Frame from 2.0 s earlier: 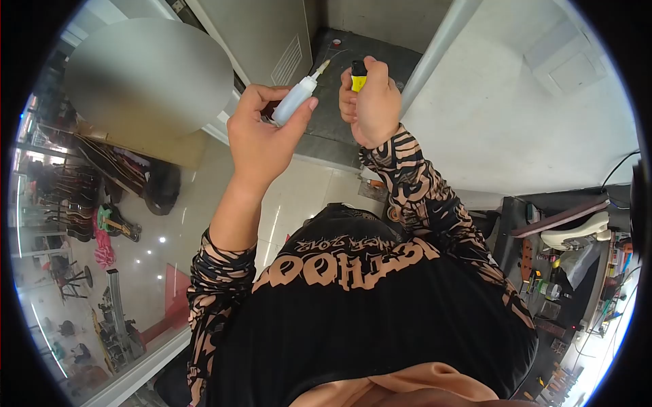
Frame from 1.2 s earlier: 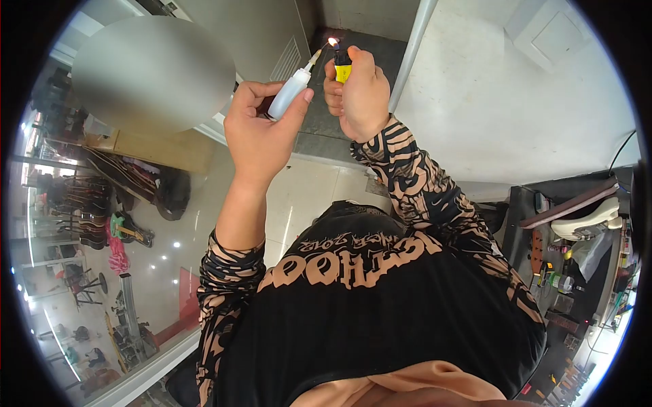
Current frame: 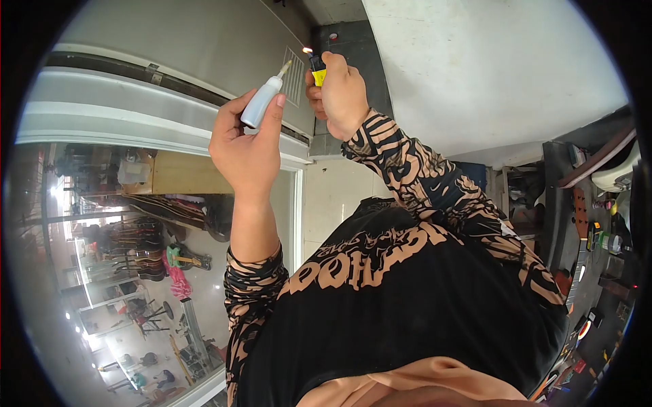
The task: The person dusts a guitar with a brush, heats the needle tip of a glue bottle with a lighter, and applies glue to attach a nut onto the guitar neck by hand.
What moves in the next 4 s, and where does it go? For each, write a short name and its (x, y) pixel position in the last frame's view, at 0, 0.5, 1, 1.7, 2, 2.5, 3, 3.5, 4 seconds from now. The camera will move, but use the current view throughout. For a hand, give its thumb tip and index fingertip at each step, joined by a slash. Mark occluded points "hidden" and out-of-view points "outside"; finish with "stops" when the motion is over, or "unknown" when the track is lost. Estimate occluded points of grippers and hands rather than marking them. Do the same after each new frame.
white glue bottle with needle tip: (262, 102) (254, 98) (254, 93) (274, 91) (270, 91) (267, 90) (266, 94) (262, 94) (259, 95)
yellow and black lighter: (319, 74) (314, 72) (316, 67) (314, 69) (312, 69) (310, 73) stops
left hand: (281, 98)/(257, 94) (272, 92)/(251, 91) (269, 84)/(252, 87) (265, 74)/(262, 88) (260, 74)/(256, 90) (260, 72)/(256, 85) (259, 78)/(262, 88) unknown
right hand: (327, 53)/(309, 82) (321, 51)/(304, 78) (325, 47)/(305, 74) (321, 49)/(304, 74) (321, 52)/(305, 74) (318, 58)/(305, 79) stops

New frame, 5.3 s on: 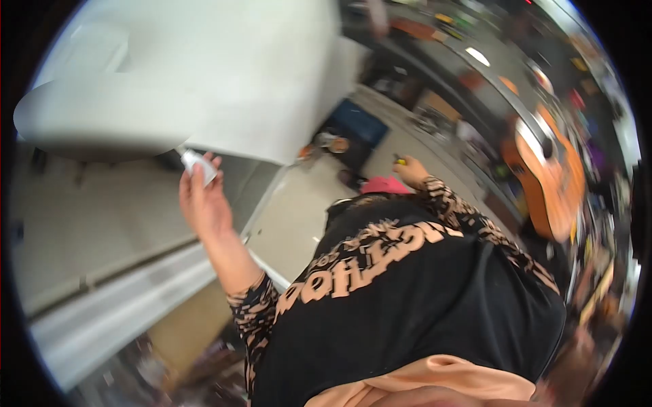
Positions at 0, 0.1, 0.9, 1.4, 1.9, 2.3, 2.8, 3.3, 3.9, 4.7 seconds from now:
white glue bottle with needle tip: (200, 167) (230, 163) (361, 113) (456, 66) (465, 51) (488, 66) (497, 77) (496, 77) (487, 64) (486, 63)
yellow and black lighter: (401, 161) (416, 173) (519, 80) (521, 86) stops
left hand: (196, 165)/(196, 160) (221, 161)/(223, 155) (359, 111)/(355, 111) (452, 62)/(451, 62) (453, 49)/(454, 51) (437, 37)/(443, 28) (438, 40)/(445, 33) (439, 43)/(448, 25) (436, 37)/(443, 21) (434, 39)/(448, 22)
right hand: (392, 165)/(395, 163) (410, 176)/(410, 173) (515, 82)/(519, 83) (491, 77)/(491, 71) (465, 48)/(463, 48) (488, 64)/(486, 64) (497, 76)/(494, 75) (497, 76)/(493, 76) (488, 63)/(485, 63) (487, 62)/(484, 62)

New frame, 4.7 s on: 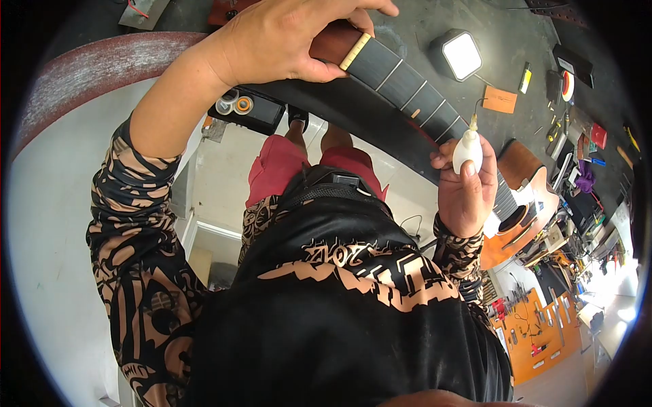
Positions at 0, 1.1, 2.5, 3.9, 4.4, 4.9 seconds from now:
white glue bottle with needle tip: (468, 153) (464, 155) (468, 151) (468, 143) (475, 145) (484, 167)
cream guitar nut: (354, 52) (350, 51) (360, 60) (343, 65) (346, 68) (367, 79)
left hand: (338, 67)/(396, 11) (334, 69)/(357, 44) (348, 81)/(351, 63) (334, 89)/(340, 77) (336, 90)/(342, 74) (358, 103)/(367, 87)
right hand: (470, 169)/(468, 131) (467, 172)/(463, 134) (468, 166)/(468, 131) (470, 155)/(462, 127) (477, 158)/(470, 129) (487, 182)/(485, 155)

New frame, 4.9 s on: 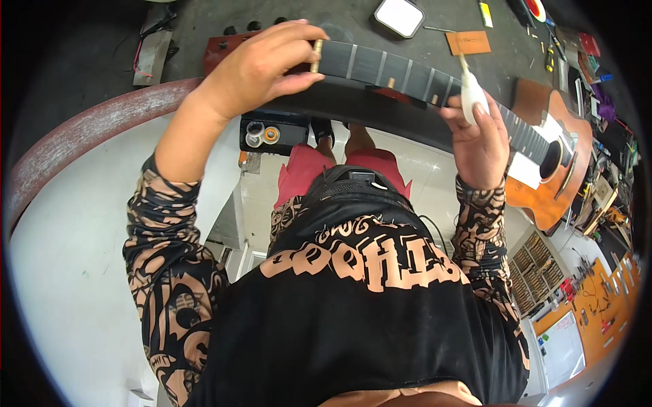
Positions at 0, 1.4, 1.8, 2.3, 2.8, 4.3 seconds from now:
white glue bottle with needle tip: (473, 98) (490, 116) (491, 116) (491, 117) (502, 119) (494, 120)
cream guitar nut: (317, 56) (365, 75) stops
left hand: (311, 76)/(306, 58) (354, 90)/(354, 79) (355, 89)/(355, 78) (354, 93)/(358, 79) (355, 87)/(363, 77) (363, 85)/(363, 74)
right hand: (482, 111)/(470, 86) (499, 125)/(485, 105) (500, 125)/(485, 103) (501, 127)/(486, 105) (509, 128)/(495, 106) (504, 130)/(491, 105)

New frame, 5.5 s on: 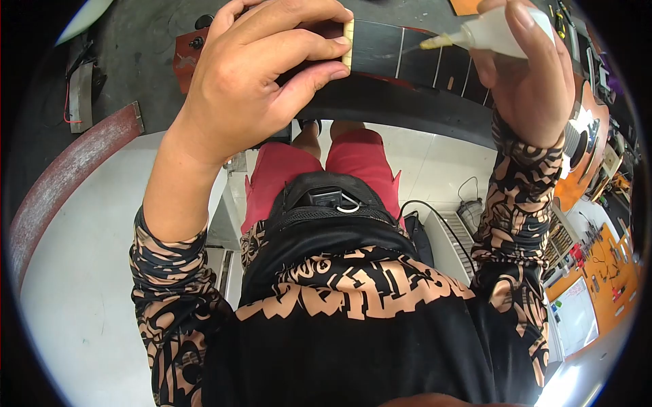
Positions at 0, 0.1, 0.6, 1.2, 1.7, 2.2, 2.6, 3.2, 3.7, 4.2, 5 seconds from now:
white glue bottle with needle tip: (504, 32) (488, 14) (472, 2) (473, 7) (470, 10) (452, 10) (443, 8) (441, 6) (437, 4) (489, 7) (571, 96)
left hand: (338, 68)/(337, 49) (338, 68)/(336, 49) (341, 67)/(339, 47) (351, 69)/(347, 47) (351, 69)/(347, 47) (336, 68)/(344, 42) (332, 68)/(341, 42) (327, 67)/(336, 42) (333, 68)/(342, 43) (332, 69)/(338, 44) (332, 74)/(341, 51)
right hand: (524, 4)/(486, 3) outside outside outside outside outside outside outside outside outside (591, 108)/(571, 75)

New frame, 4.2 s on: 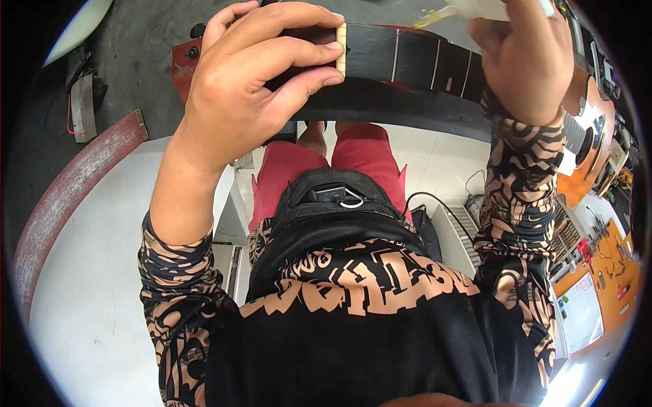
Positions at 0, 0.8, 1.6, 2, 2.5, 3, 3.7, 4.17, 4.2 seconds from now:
white glue bottle with needle tip: (487, 7) (576, 97) (566, 89) (562, 92) (559, 95) (557, 97) (558, 103) stops
cream guitar nut: (341, 49) (343, 55) (336, 61) (335, 64) (336, 69) (336, 70) (337, 73) stops
left hand: (327, 76)/(331, 52) (327, 82)/(335, 59) (319, 85)/(322, 66) (316, 88)/(323, 70) (318, 89)/(326, 73) (319, 87)/(330, 74) (320, 88)/(335, 76) stops

